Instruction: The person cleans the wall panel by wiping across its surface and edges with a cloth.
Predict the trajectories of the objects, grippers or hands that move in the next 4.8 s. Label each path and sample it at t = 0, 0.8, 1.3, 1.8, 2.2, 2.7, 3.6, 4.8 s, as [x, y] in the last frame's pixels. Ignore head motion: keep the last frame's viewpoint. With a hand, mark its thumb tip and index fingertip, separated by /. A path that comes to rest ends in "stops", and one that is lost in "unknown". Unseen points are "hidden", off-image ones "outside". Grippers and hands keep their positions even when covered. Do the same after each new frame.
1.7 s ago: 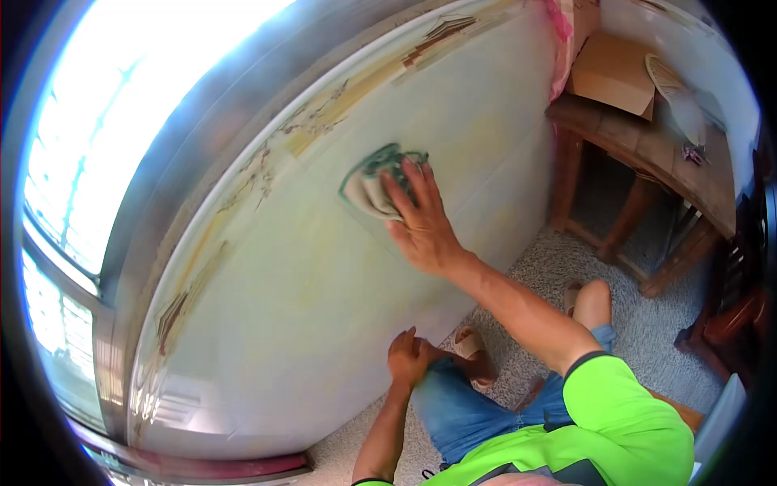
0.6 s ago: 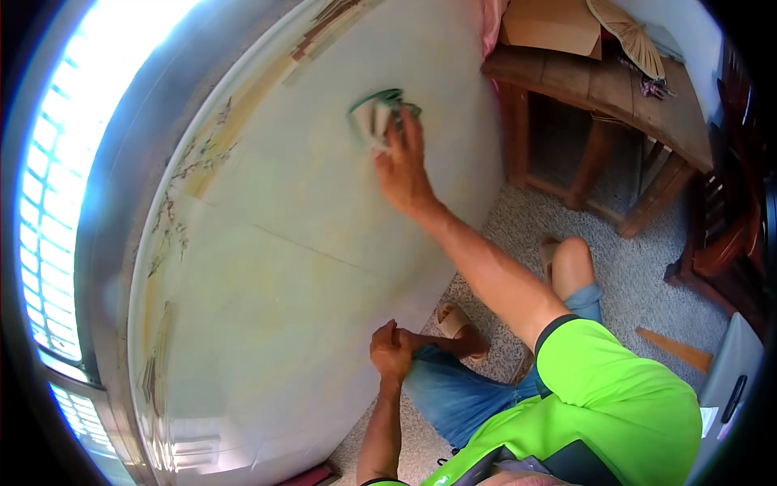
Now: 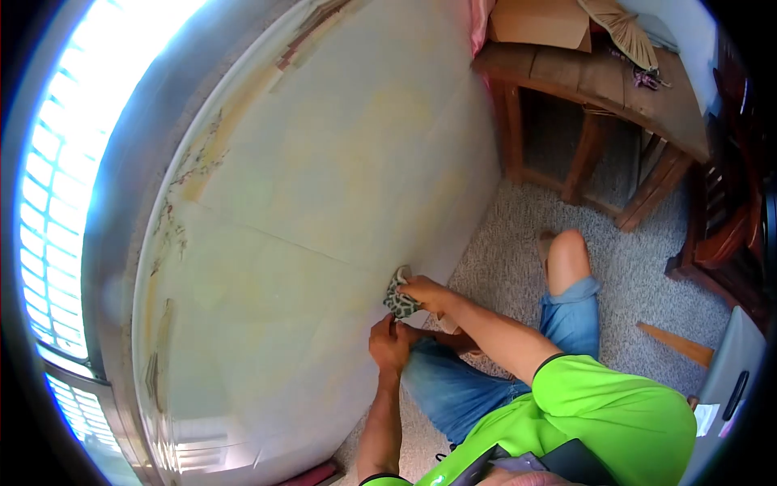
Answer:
green and white patterned cloth: [401, 294] [320, 168] [409, 30] [460, 104] [481, 134] [433, 246] [261, 126] [403, 174]
left hand: [400, 321]/[390, 312] [339, 177]/[312, 159] [420, 51]/[422, 23] [465, 115]/[467, 99] [487, 143]/[486, 133] [439, 257]/[438, 244] [269, 163]/[262, 113] [403, 187]/[414, 173]
right hand: [397, 285]/[393, 286] [493, 218]/[492, 198] [495, 248]/[497, 239] [509, 236]/[504, 224] [511, 234]/[505, 223] [505, 233]/[504, 226] [494, 246]/[498, 240] [499, 240]/[500, 234]

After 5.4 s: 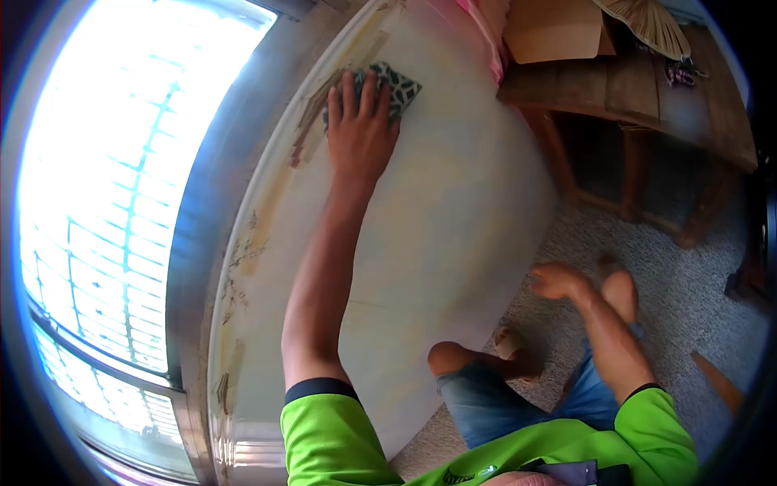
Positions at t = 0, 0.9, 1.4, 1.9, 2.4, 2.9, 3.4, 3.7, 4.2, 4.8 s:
green and white patterned cloth: [374, 96] [288, 260] [264, 322] [393, 272] [239, 310] [370, 231] [311, 235] [385, 181] [374, 278] [387, 102]
left hand: [395, 115]/[387, 81] [304, 284]/[290, 256] [285, 328]/[259, 316] [409, 288]/[400, 267] [260, 319]/[236, 303] [382, 249]/[376, 224] [325, 257]/[315, 226] [400, 199]/[395, 170] [377, 289]/[383, 271] [402, 122]/[398, 91]
right hand: [533, 283]/[535, 276] [541, 293]/[546, 283] [549, 305]/[554, 296] [546, 300]/[554, 295] [552, 303]/[555, 294] [542, 297]/[546, 290] [533, 303]/[538, 294] [541, 304]/[546, 298] [530, 307]/[532, 296] [527, 307]/[529, 296]

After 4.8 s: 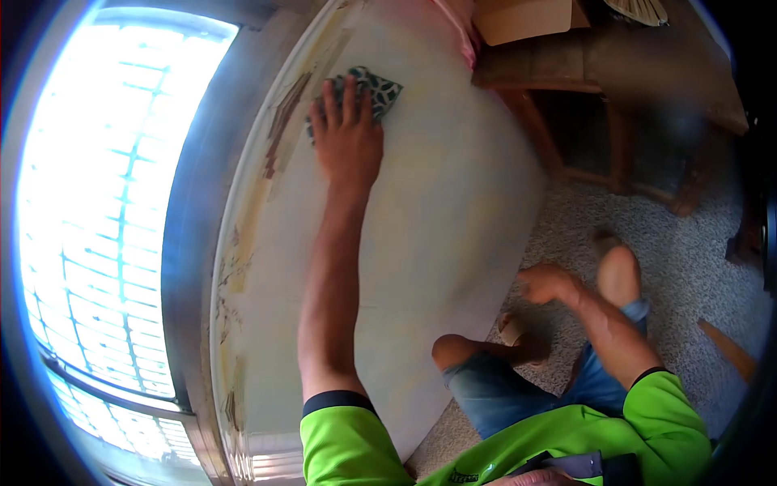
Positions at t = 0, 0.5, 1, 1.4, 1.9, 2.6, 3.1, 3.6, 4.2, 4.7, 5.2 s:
green and white patterned cloth: [357, 100] [455, 184] [339, 283] [315, 264] [410, 237] [319, 286] [267, 462] [251, 455] [383, 443] [351, 469] [401, 429]
left hand: [375, 118]/[366, 87] [460, 196]/[461, 179] [350, 304]/[341, 279] [332, 279]/[313, 253] [415, 250]/[416, 231] [334, 302]/[324, 279] [270, 456]/[262, 463] [256, 445]/[244, 453] [372, 442]/[377, 445] [342, 471]/[349, 467] unknown
right hand: [526, 292]/[526, 280] [523, 281]/[527, 272] [525, 296]/[529, 287] [528, 293]/[533, 283] [525, 298]/[523, 286] [534, 296]/[537, 286] [554, 248]/[555, 241] [304, 297]/[267, 281] [237, 406]/[231, 420] [234, 402]/[226, 410] unknown

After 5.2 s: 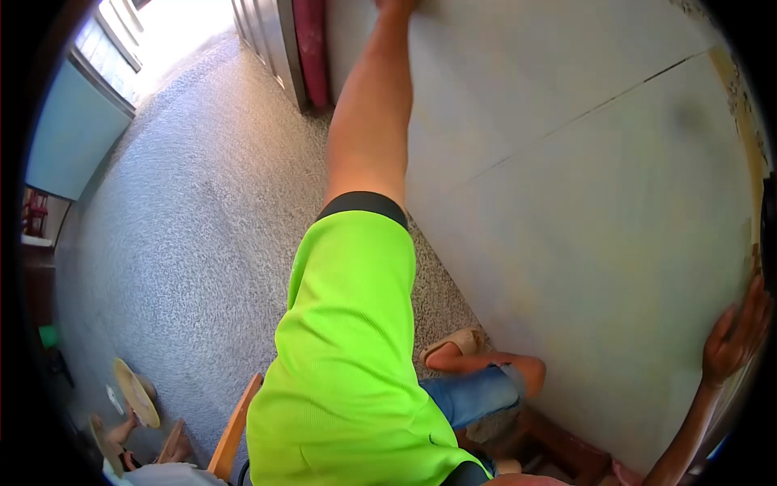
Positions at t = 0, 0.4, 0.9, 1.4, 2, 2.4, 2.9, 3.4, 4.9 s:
green and white patterned cloth: [429, 183] [449, 244] [463, 173] [501, 196] [521, 250] [680, 319] [605, 391] [673, 435] [642, 442]

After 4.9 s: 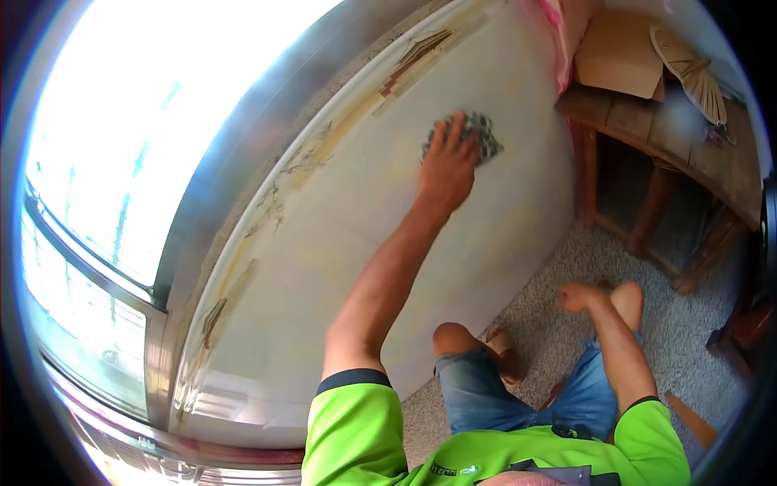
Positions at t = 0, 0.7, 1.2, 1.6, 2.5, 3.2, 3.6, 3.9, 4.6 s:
green and white patterned cloth: [466, 139] [284, 217] [362, 121] [457, 60] [517, 177] [295, 238] [259, 387] [308, 380] [435, 265]
left hand: [467, 163]/[475, 140] [311, 240]/[297, 204] [381, 149]/[374, 109] [470, 83]/[474, 52] [518, 191]/[523, 176] [324, 251]/[302, 230] [264, 368]/[257, 380] [303, 370]/[308, 378] [443, 280]/[442, 258]

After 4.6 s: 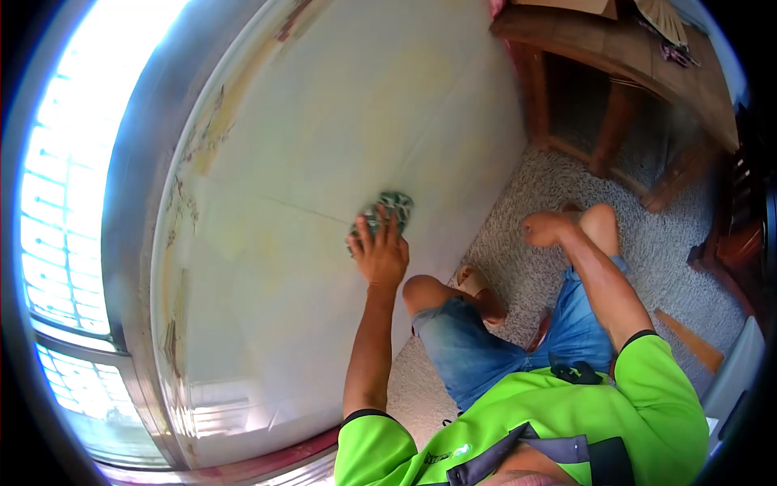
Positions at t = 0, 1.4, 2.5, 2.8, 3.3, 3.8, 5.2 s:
green and white patterned cloth: [382, 219] [354, 159] [500, 74] [505, 112] [445, 206] [302, 151] outside
left hand: [396, 233]/[389, 210] [367, 188]/[365, 150] [504, 84]/[503, 76] [508, 123]/[507, 114] [446, 217]/[447, 208] [328, 179]/[318, 140] outside
right hand: [526, 236]/[529, 231] [520, 235]/[528, 233] [519, 227]/[522, 220] [522, 222]/[522, 215] [513, 232]/[518, 226] [524, 235]/[530, 233] [519, 234]/[526, 235]

